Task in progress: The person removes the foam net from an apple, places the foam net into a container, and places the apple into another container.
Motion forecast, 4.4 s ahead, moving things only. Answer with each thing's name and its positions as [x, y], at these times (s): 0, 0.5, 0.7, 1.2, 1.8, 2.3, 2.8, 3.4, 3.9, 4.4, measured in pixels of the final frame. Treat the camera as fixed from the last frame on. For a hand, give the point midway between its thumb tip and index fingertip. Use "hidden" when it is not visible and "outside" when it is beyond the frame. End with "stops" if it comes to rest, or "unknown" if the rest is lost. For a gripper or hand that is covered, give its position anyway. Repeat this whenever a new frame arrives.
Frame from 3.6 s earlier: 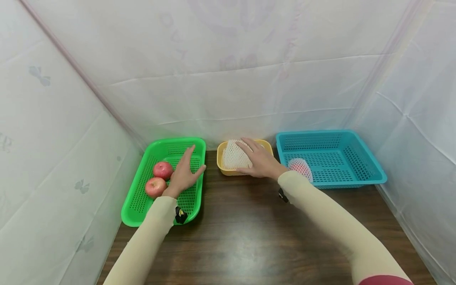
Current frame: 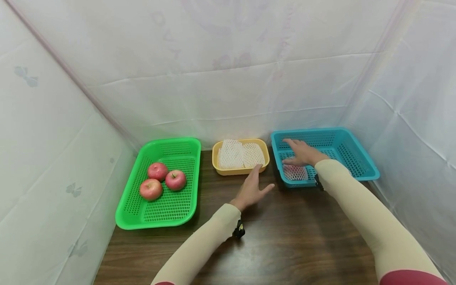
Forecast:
left hand: [262, 174] [272, 174] [276, 173] stops
right hand: [278, 152] [278, 154] [278, 155] [279, 157] [281, 164] [284, 164] stops

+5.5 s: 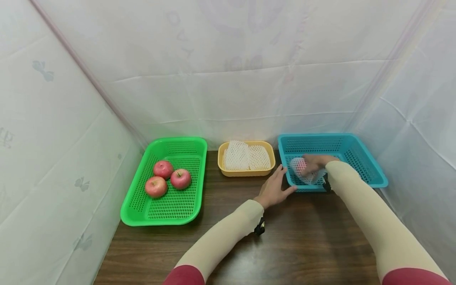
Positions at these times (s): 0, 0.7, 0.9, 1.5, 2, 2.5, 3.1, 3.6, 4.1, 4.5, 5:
red apple: [304, 168] [303, 165] [304, 164] [304, 164] [304, 163] [306, 163] [304, 163] [299, 163] [288, 166] [277, 168] [267, 174]
white foam net: [304, 169] [303, 165] [303, 164] [303, 164] [302, 162] [303, 162] [301, 162] [297, 163] [285, 165] [274, 168] [264, 174]
right hand: [297, 166] [298, 163] [298, 163] [298, 164] [299, 163] [299, 163] [298, 163] [293, 164] [281, 166] [270, 169] [260, 174]

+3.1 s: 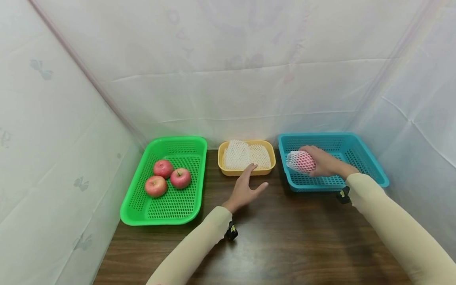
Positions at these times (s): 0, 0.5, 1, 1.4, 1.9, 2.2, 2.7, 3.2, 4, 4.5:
red apple: [305, 162] [300, 163] [289, 166] [277, 168] [267, 173] [262, 177] [256, 183] [251, 187] [249, 190] [248, 190]
white foam net: [301, 162] [297, 162] [286, 165] [274, 168] [264, 173] [259, 177] [253, 183] [249, 187] [247, 190] [246, 190]
left hand: [256, 174] [249, 174] [242, 175] [237, 175] [233, 176] [232, 176] [230, 179] [227, 180] stops
right hand: [298, 163] [293, 163] [281, 166] [270, 169] [261, 174] [255, 178] [250, 182] [245, 187] [242, 191] [242, 192]

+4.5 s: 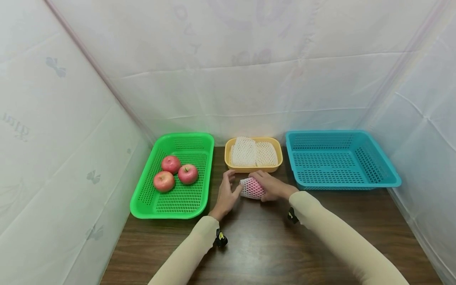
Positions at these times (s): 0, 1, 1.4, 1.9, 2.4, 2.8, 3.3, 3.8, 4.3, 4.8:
white foam net: [252, 188] [251, 186] [252, 185] [252, 185] [253, 183] [253, 183] [255, 183] [257, 183] [260, 184] [263, 186]
left hand: [232, 178] [232, 179] [232, 179] [231, 179] [230, 180] [229, 181] [234, 183] [240, 183] [248, 183] [253, 185]
right hand: [248, 189] [247, 187] [247, 187] [248, 186] [250, 182] [253, 178] [259, 172] [262, 171] [268, 169] [276, 168]

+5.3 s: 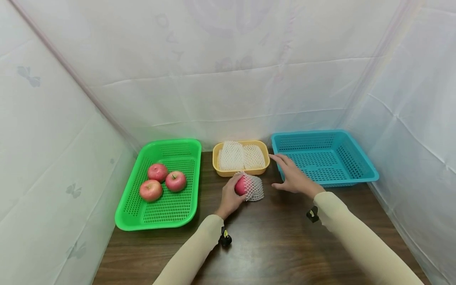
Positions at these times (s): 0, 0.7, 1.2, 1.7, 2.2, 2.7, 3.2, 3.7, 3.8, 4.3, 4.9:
red apple: [244, 187] [242, 187] [239, 188] [236, 189] [233, 190] [232, 191] stops
white foam net: [253, 188] [252, 187] [250, 188] [248, 187] [246, 188] [244, 189] [242, 190] [242, 189] [243, 188] [246, 184] [252, 172]
left hand: [239, 185] [238, 186] [234, 188] [232, 189] [230, 190] [229, 191] [229, 191] [228, 191] stops
right hand: [265, 170] [263, 171] [256, 173] [249, 178] [241, 187] [240, 190] [240, 189] [243, 188] [244, 187] [249, 180] [249, 167]

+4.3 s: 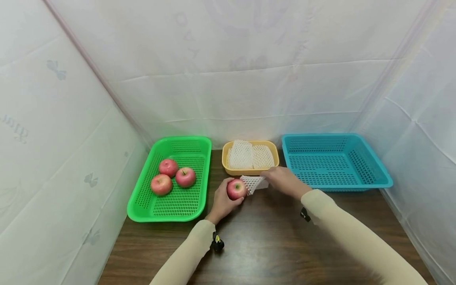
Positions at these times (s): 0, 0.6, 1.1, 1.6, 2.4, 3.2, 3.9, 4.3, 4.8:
white foam net: [254, 184] [261, 172] [258, 160] [257, 148] [258, 149] [260, 152] stops
right hand: [257, 179] [258, 167] [257, 159] [257, 148] [258, 148] [260, 154] [245, 156] [247, 161] [247, 162]

